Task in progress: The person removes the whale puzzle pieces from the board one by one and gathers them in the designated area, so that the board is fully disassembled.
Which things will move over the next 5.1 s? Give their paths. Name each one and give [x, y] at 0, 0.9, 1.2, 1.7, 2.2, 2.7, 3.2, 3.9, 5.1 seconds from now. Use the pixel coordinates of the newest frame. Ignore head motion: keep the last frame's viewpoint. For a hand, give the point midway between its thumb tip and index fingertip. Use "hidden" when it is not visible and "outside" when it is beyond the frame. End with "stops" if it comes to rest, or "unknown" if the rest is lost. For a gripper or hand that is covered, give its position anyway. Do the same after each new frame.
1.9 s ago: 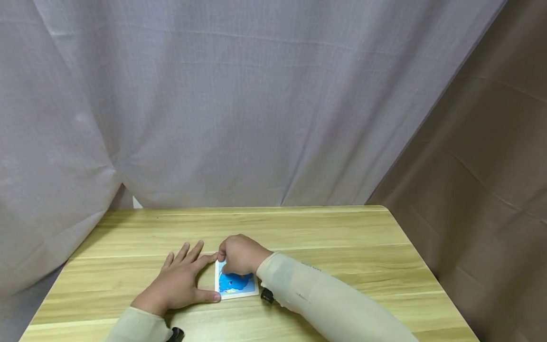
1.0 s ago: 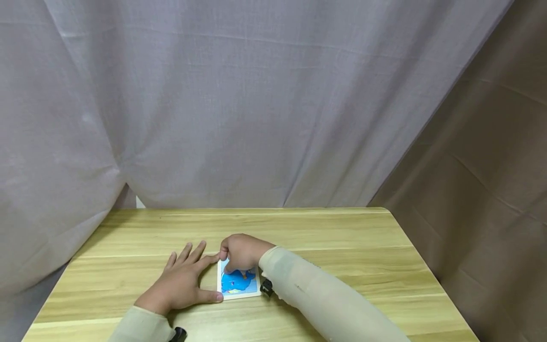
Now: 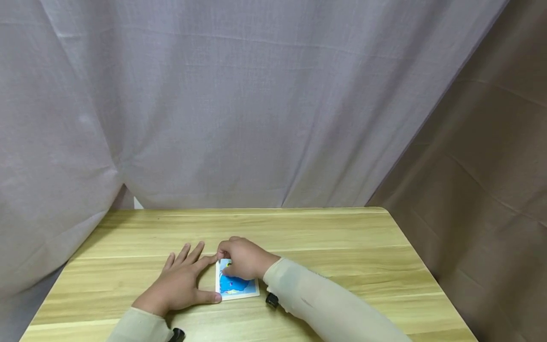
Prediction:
light blue corner puzzle piece with a bright blue patch: [225, 264] [229, 255] [244, 247] [270, 239] [282, 241] [283, 246] [281, 247] [282, 248] hidden
right hand: [232, 267] [240, 252] [256, 242] [280, 232] [292, 234] [293, 239] [292, 241] [292, 241] [278, 240]

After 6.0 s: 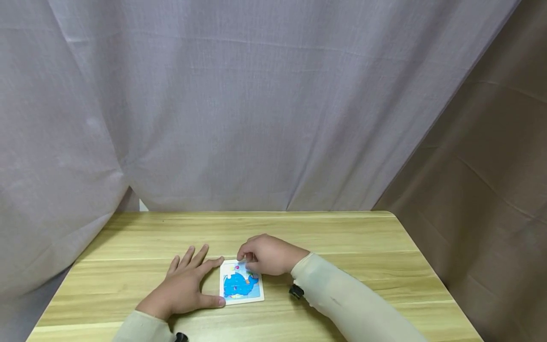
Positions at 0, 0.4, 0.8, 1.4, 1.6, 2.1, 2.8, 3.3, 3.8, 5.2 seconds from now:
puzzle piece with a purple spot: [239, 268] [239, 268] [239, 268] [236, 265] [237, 266] [235, 265] [241, 267] [242, 267] [239, 265] [287, 240]
right hand: [252, 262] [251, 266] [248, 270] [244, 269] [244, 269] [245, 267] [250, 269] [251, 270] [244, 261] [295, 235]

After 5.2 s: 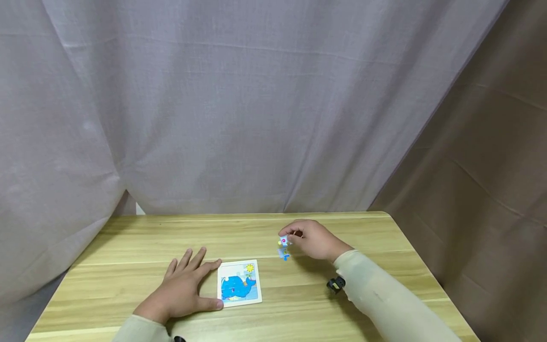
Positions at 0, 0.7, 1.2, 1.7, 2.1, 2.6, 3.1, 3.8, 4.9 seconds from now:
puzzle piece with a purple spot: [285, 241] [302, 243] [304, 248] stops
right hand: [293, 236] [312, 236] [314, 244] [314, 245] [314, 245] [314, 245] [308, 241] [284, 251] [259, 268]

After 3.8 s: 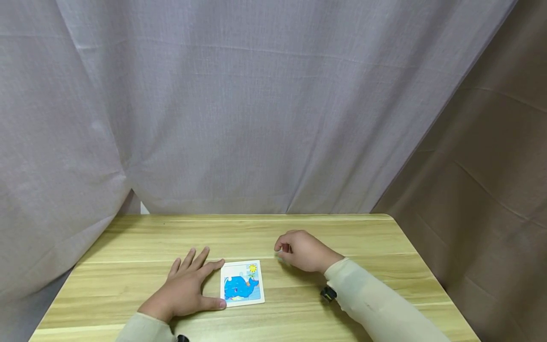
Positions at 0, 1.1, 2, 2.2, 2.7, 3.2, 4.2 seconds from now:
right hand: [287, 252] [262, 269] [261, 271] stops

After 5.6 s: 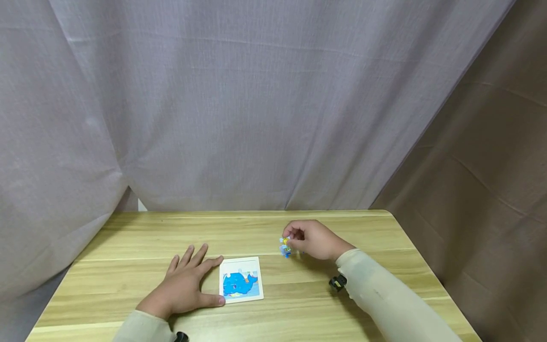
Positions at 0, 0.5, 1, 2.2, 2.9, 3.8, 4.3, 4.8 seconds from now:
puzzle piece with a yellow sun: [285, 241] [303, 239] [319, 239] [327, 245] [327, 246] hidden hidden [326, 246]
right hand: [295, 240] [312, 235] [328, 232] [335, 241] [335, 239] [317, 242] [300, 257] [278, 267]

